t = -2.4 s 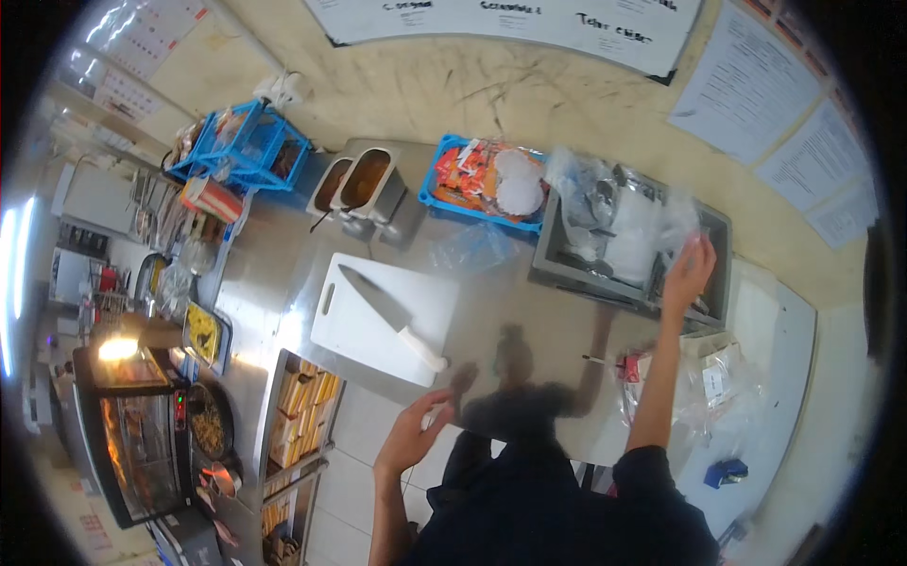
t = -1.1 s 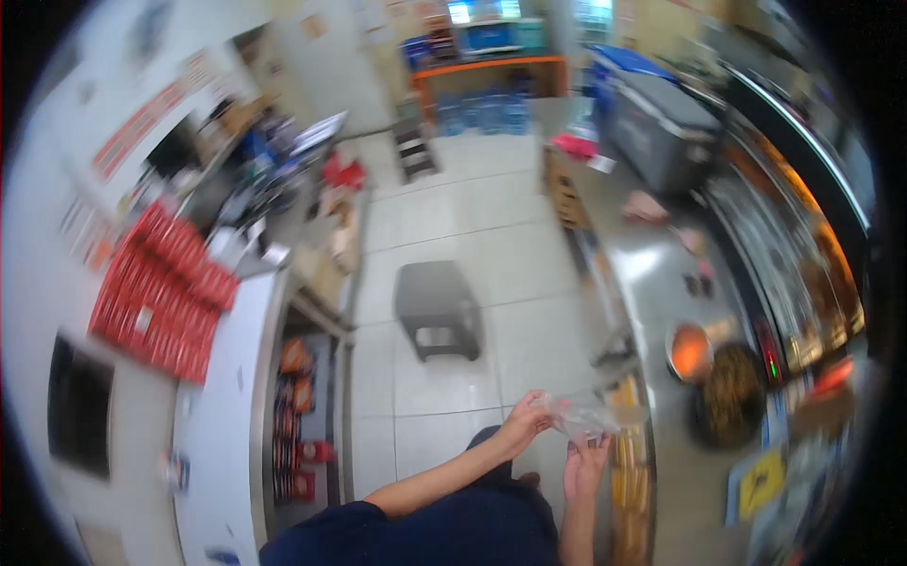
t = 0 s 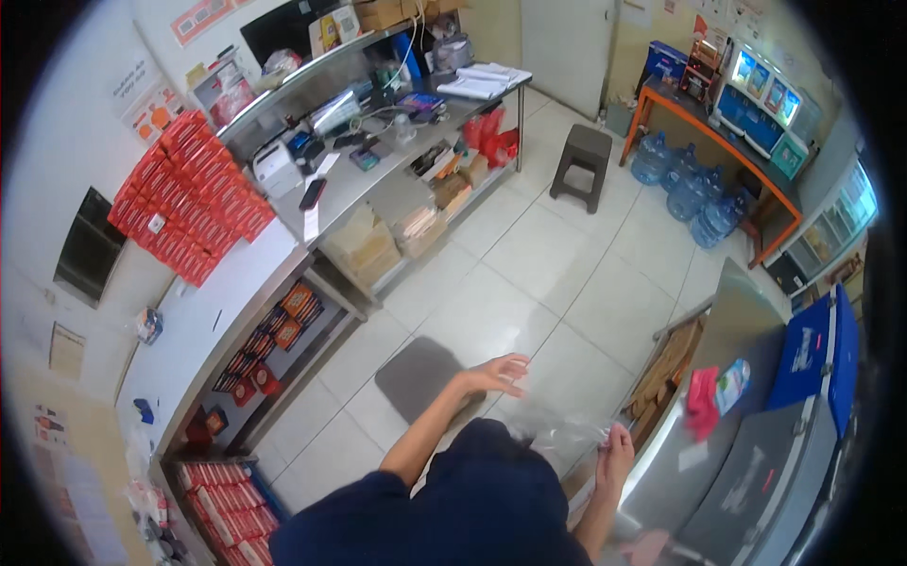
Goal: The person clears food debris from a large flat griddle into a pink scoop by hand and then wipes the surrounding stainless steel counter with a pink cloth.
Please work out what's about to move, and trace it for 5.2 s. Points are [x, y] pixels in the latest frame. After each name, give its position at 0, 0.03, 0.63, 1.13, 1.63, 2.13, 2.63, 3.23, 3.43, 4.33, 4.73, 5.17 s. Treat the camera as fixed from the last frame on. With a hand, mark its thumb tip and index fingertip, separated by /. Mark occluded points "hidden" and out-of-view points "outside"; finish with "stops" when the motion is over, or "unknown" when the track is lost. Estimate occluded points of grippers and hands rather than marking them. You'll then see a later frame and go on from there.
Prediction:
left hand: [521, 390]/[526, 381] [523, 377]/[527, 365] [630, 220]/[628, 220] [701, 269]/[697, 258] [667, 402]/[670, 398] [663, 443]/[663, 433] [655, 460]/[657, 456] [585, 525]/[584, 524] [511, 564]/[514, 561] outside outside unknown
right hand: [607, 435]/[604, 434] [618, 416]/[615, 415] [627, 231]/[638, 238] [698, 330]/[684, 331] [666, 404]/[671, 407] [667, 470]/[685, 448] [672, 494]/[683, 484] outside/[596, 565] outside outside unknown

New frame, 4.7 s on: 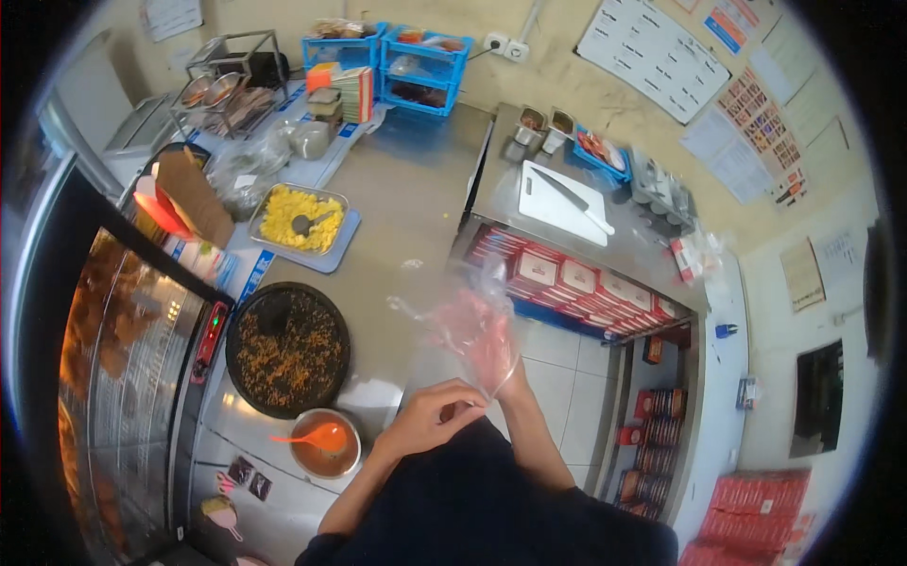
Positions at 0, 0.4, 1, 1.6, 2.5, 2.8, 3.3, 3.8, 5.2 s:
left hand: [476, 413]/[476, 401] [433, 269]/[434, 253] [499, 194]/[492, 184] [451, 210]/[446, 202] [299, 470]/[254, 501] outside outside outside outside
right hand: [506, 320]/[456, 294] [530, 244]/[450, 256] [515, 158]/[482, 149] [396, 140]/[349, 164] [260, 389]/[266, 435] outside outside unknown

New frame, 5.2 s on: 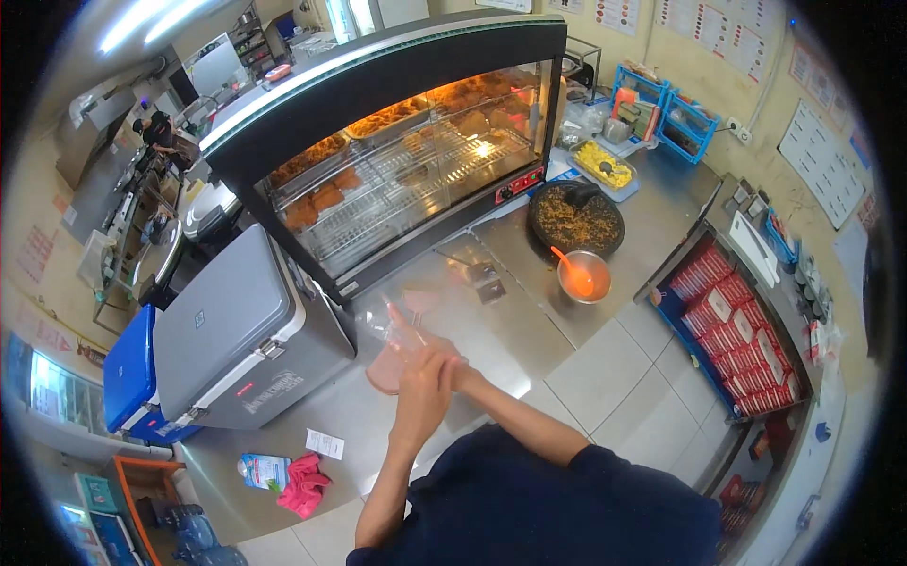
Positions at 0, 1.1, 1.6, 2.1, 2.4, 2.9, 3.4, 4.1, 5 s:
left hand: [454, 364]/[450, 362] [424, 384]/[418, 358] [480, 302]/[481, 297] [588, 239]/[591, 216] [596, 238]/[600, 218] [488, 265]/[473, 249] [464, 313]/[462, 293] [518, 304]/[513, 299] [536, 301]/[541, 289]
right hand: [394, 352]/[392, 310] [492, 340]/[441, 327] [580, 230]/[530, 230] [579, 159]/[545, 144] [565, 146]/[528, 130] [451, 243]/[432, 215] [387, 287]/[362, 283] [479, 262]/[447, 266] [594, 281]/[545, 305]

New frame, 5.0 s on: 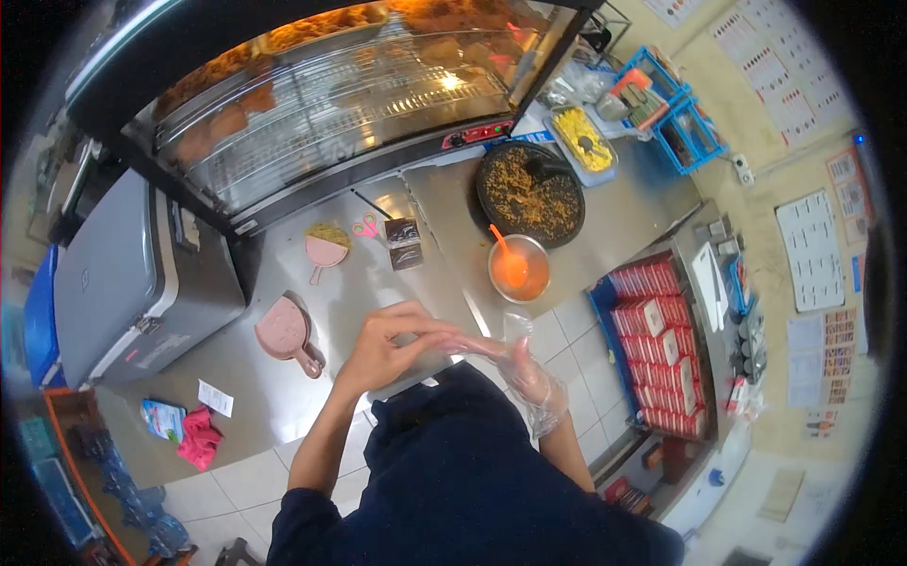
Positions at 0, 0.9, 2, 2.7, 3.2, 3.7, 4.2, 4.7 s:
black stone pestle: [547, 168] [536, 162] [569, 198] [557, 213] [554, 218] [549, 221] [553, 229] [550, 216]
left hand: [439, 340]/[451, 325] [523, 258]/[520, 253] [583, 236]/[567, 234] [554, 206]/[547, 211] [560, 193]/[550, 196] [522, 199]/[519, 208] [555, 191]/[548, 200] [536, 188]/[533, 196]
right hand: [523, 339]/[452, 341] [540, 176]/[535, 159] [579, 173]/[562, 176] [572, 177]/[557, 185] [552, 190]/[539, 201] [582, 190]/[565, 188] [558, 196]/[540, 199] [589, 202]/[568, 195]

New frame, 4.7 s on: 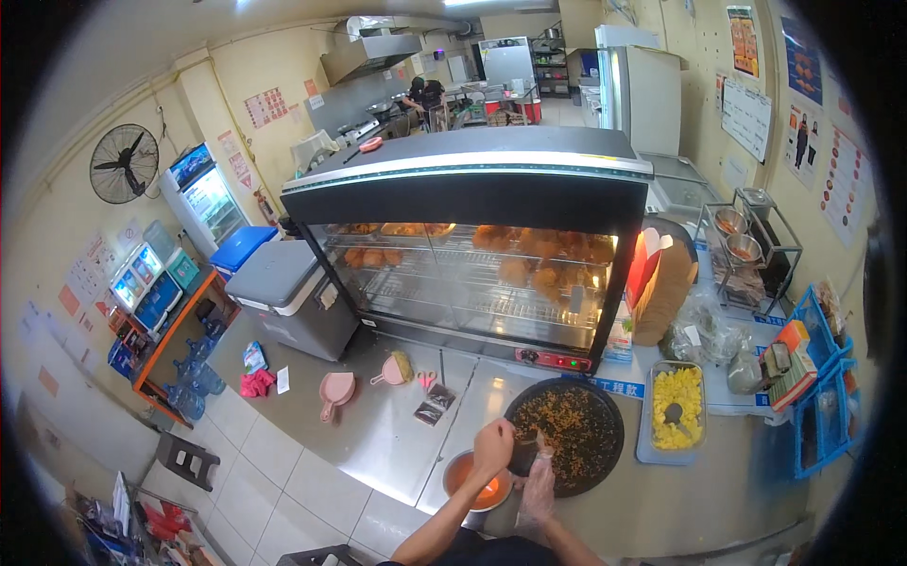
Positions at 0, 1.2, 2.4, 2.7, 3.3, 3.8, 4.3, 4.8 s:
black stone pestle: [522, 457] [545, 484] [693, 486] stops
orange food crumbs: [564, 427] [564, 427] [564, 427] [551, 432] [529, 440] [537, 442] [546, 448] [549, 458]
left hand: [508, 422]/[511, 429] [584, 429]/[578, 437] [697, 478]/[695, 462] [478, 510]/[476, 504] [398, 482]/[399, 479] [448, 504]/[443, 498] [424, 561]/[419, 554] outside
right hand: [539, 460]/[537, 446] [547, 495]/[550, 488] [599, 456]/[605, 433] [579, 418]/[593, 402] [535, 441]/[523, 432] [526, 444]/[516, 435] [564, 411]/[558, 401] [587, 405]/[582, 388]

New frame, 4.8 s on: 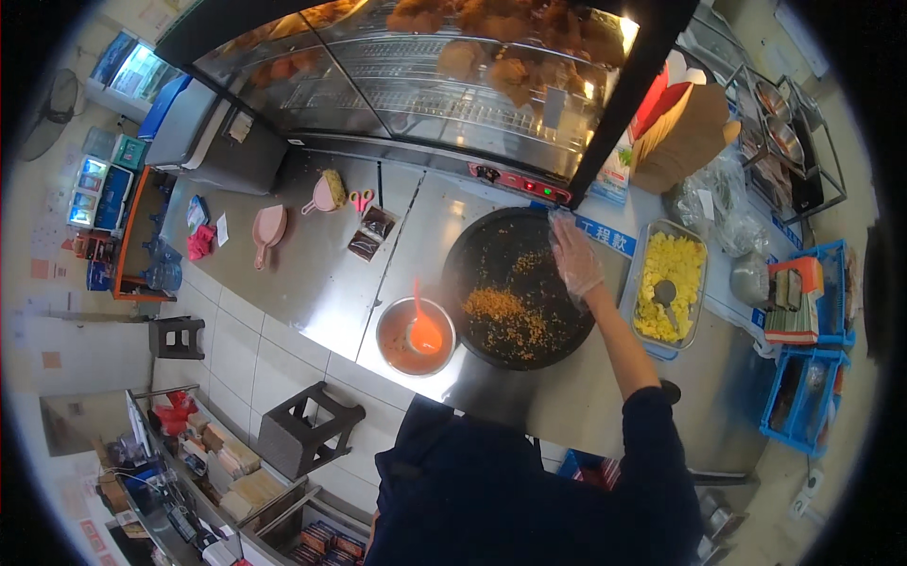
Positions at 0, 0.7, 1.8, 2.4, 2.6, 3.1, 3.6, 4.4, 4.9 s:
round steel bowl: [415, 337] [415, 337] [634, 383] [624, 369] [624, 369] [624, 369] [624, 369] [624, 369] hidden
orange plastic ladle: [422, 330] [422, 330] [639, 388] [614, 382] [614, 382] [614, 382] [614, 382] hidden hidden
orange food crumbs: [503, 311] [503, 312] [491, 315] [486, 317] [486, 317] [486, 317] [488, 323] [471, 326] hidden
left hand: [391, 491]/[393, 486] [400, 383]/[399, 376] [617, 373]/[614, 354] [635, 383]/[643, 357] [717, 374]/[722, 352] [553, 395]/[556, 380] [366, 440]/[371, 435] [325, 414]/[329, 409] [214, 276]/[214, 275]
right hand: [556, 249]/[553, 226] [536, 270]/[533, 247] [526, 304]/[542, 283] [536, 302]/[557, 283] [546, 275]/[565, 255] [522, 230]/[541, 209] [468, 285]/[458, 273] [481, 304]/[462, 288] [506, 307]/[498, 281]

